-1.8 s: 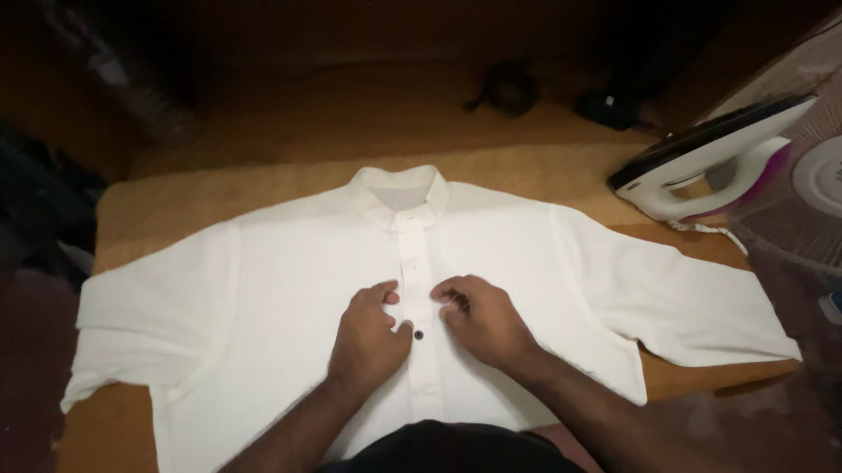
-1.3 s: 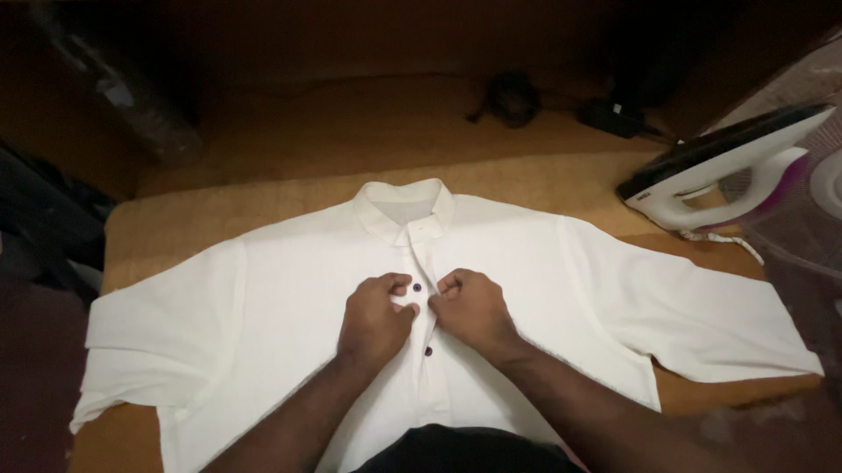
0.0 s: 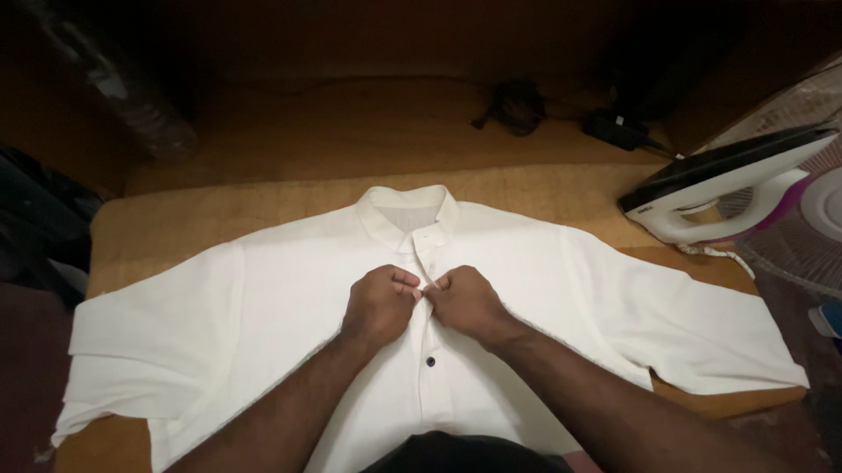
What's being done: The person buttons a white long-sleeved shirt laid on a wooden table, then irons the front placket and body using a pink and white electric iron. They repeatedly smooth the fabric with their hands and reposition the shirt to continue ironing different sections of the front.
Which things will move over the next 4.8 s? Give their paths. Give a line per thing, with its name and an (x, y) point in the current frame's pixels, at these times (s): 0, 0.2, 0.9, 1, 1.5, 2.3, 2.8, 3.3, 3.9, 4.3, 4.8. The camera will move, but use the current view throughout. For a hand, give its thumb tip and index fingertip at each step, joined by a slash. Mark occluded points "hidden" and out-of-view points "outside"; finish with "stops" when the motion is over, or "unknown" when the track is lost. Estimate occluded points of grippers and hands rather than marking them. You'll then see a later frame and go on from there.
left hand: (416, 292)/(412, 287) (415, 291)/(409, 284) (410, 297)/(409, 286) (411, 296)/(410, 287) (410, 297)/(412, 289) (413, 289)/(406, 294) (411, 290)/(399, 291) (413, 294)/(397, 295) (415, 297)/(393, 287) stops
right hand: (428, 290)/(434, 311) (427, 291)/(430, 304) (429, 299)/(426, 296) (428, 298)/(425, 295) (424, 303)/(424, 298) (418, 306)/(424, 294) (416, 307)/(423, 292) (419, 307)/(423, 294) stops

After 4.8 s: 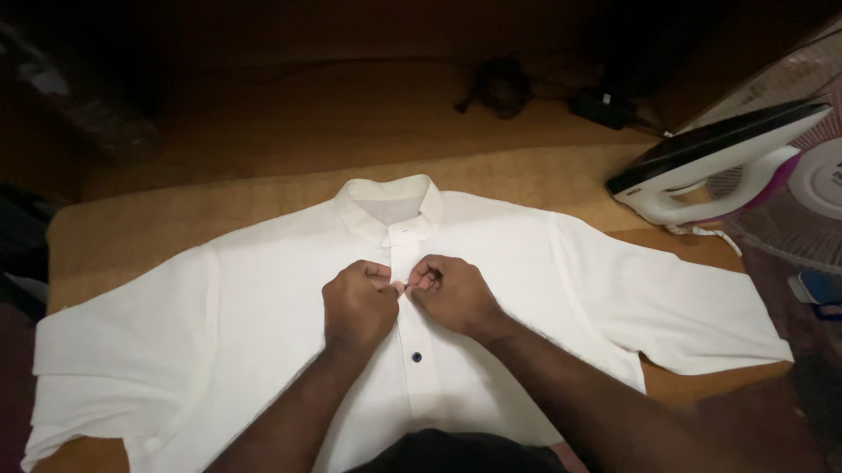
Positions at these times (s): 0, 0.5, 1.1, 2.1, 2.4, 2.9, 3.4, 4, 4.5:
left hand: (399, 286)/(384, 277) (393, 292)/(368, 283) (411, 330)/(392, 270) (387, 250)/(397, 230) (387, 257)/(382, 250) (392, 245)/(389, 225) (389, 238)/(394, 219) (395, 248)/(395, 236) (397, 242)/(386, 224)
right hand: (410, 291)/(413, 287) (414, 293)/(416, 289) (408, 290)/(403, 248) (401, 252)/(414, 229) (423, 242)/(431, 242) (412, 232)/(415, 249) (416, 241)/(425, 226) (417, 248)/(415, 235) (415, 242)/(421, 234)

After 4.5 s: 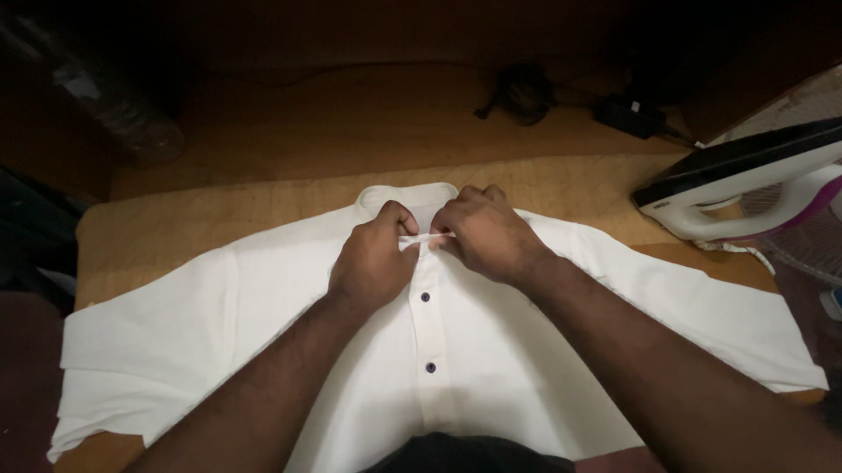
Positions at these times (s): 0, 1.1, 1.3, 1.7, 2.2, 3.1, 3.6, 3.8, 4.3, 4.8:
left hand: (418, 247)/(407, 229) (409, 251)/(399, 236) (412, 250)/(401, 234) (418, 257)/(414, 235) (414, 256)/(420, 236) (419, 249)/(417, 245) (408, 248)/(411, 236) stops
right hand: (435, 247)/(442, 240) (425, 258)/(431, 241) (421, 278)/(430, 241) (431, 263)/(432, 247) (427, 257)/(440, 258) (436, 256)/(438, 251) (435, 255)/(434, 243) (432, 262)/(429, 248) (430, 261)/(427, 245) (427, 260)/(429, 253)

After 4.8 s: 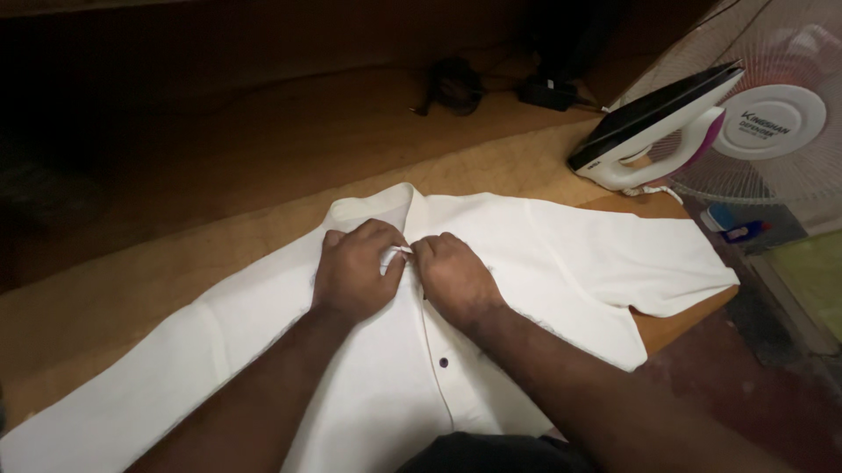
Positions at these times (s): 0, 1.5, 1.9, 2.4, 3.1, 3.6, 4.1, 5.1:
left hand: (400, 258)/(402, 248) (399, 260)/(398, 253) (419, 271)/(401, 271) (409, 267)/(394, 264) (408, 268)/(393, 269) (411, 257)/(396, 225) (404, 264)/(399, 247) (321, 242)/(295, 241)
right hand: (423, 265)/(422, 258) (418, 259)/(417, 249) (415, 257)/(417, 251) (415, 248)/(416, 248) (412, 242)/(409, 244) (419, 259)/(411, 245) (426, 254)/(422, 242) (448, 208)/(452, 179)

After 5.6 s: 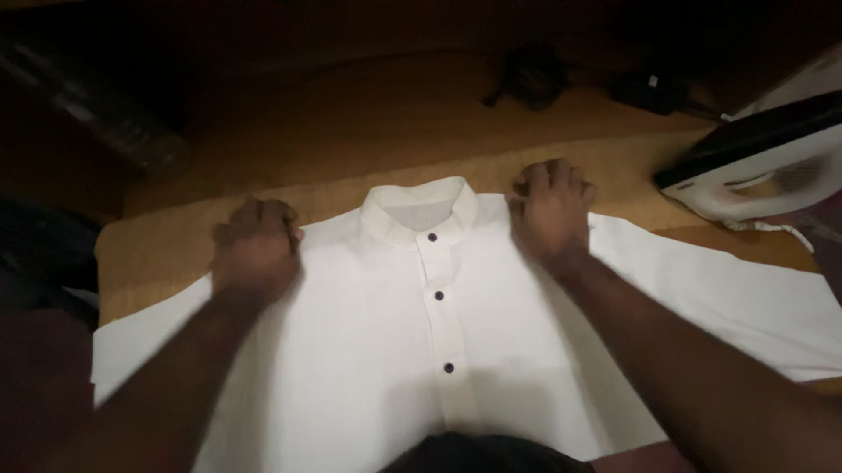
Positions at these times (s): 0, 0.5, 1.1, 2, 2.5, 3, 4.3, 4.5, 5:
white long-sleeved shirt: (443, 340) (438, 350) (454, 372) (461, 397) (471, 418) (491, 453) (446, 328) (443, 332) (453, 355)
left hand: (299, 226)/(285, 209) (353, 348)/(318, 286) outside/(345, 413) outside outside outside/(133, 426) (241, 249)/(231, 237) (243, 279)/(233, 276) (194, 255)/(181, 260)
right hand: (515, 198)/(526, 178) (495, 309)/(500, 256) (541, 411)/(547, 354) (675, 424)/(710, 392) (697, 414)/(678, 397) outside/(807, 286) (578, 195)/(571, 196) (584, 234)/(575, 214) (598, 170)/(586, 150)

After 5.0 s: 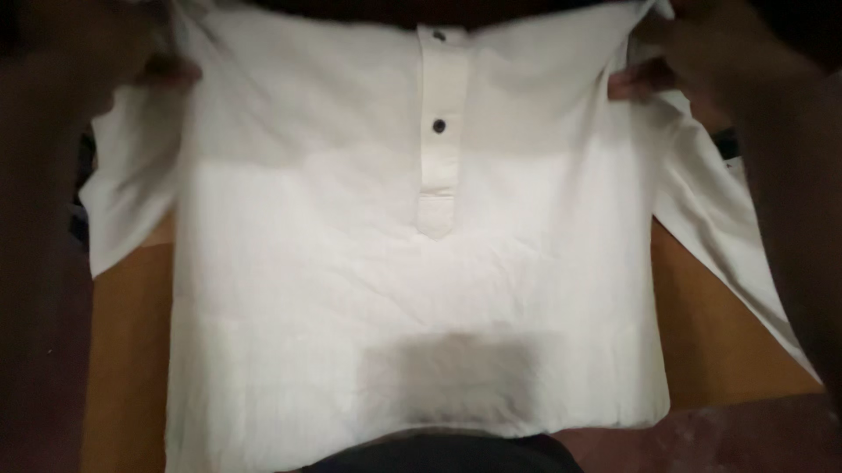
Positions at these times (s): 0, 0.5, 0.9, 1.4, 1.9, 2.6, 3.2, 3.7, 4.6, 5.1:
white long-sleeved shirt: (428, 230) (426, 231) (441, 216) (423, 240) (426, 228) (414, 250) (412, 255) (413, 233) (417, 216) (428, 217)
left hand: (169, 28)/(156, 38) (233, 84)/(190, 52) (243, 257)/(198, 245) (190, 355)/(183, 376) (215, 444)/(196, 430) (174, 436)/(163, 407) (209, 371)/(143, 327) (185, 165)/(184, 186) (209, 167)/(168, 135) (287, 204)/(240, 149)
right hand: (643, 24)/(635, 6) (613, 52)/(627, 23) (639, 276)/(660, 293) (648, 364)/(659, 381) (657, 390)/(670, 400) (633, 426)/(663, 408) (549, 348)/(578, 298) (486, 295)/(514, 242) (516, 247)/(551, 192) (650, 175)/(661, 183)

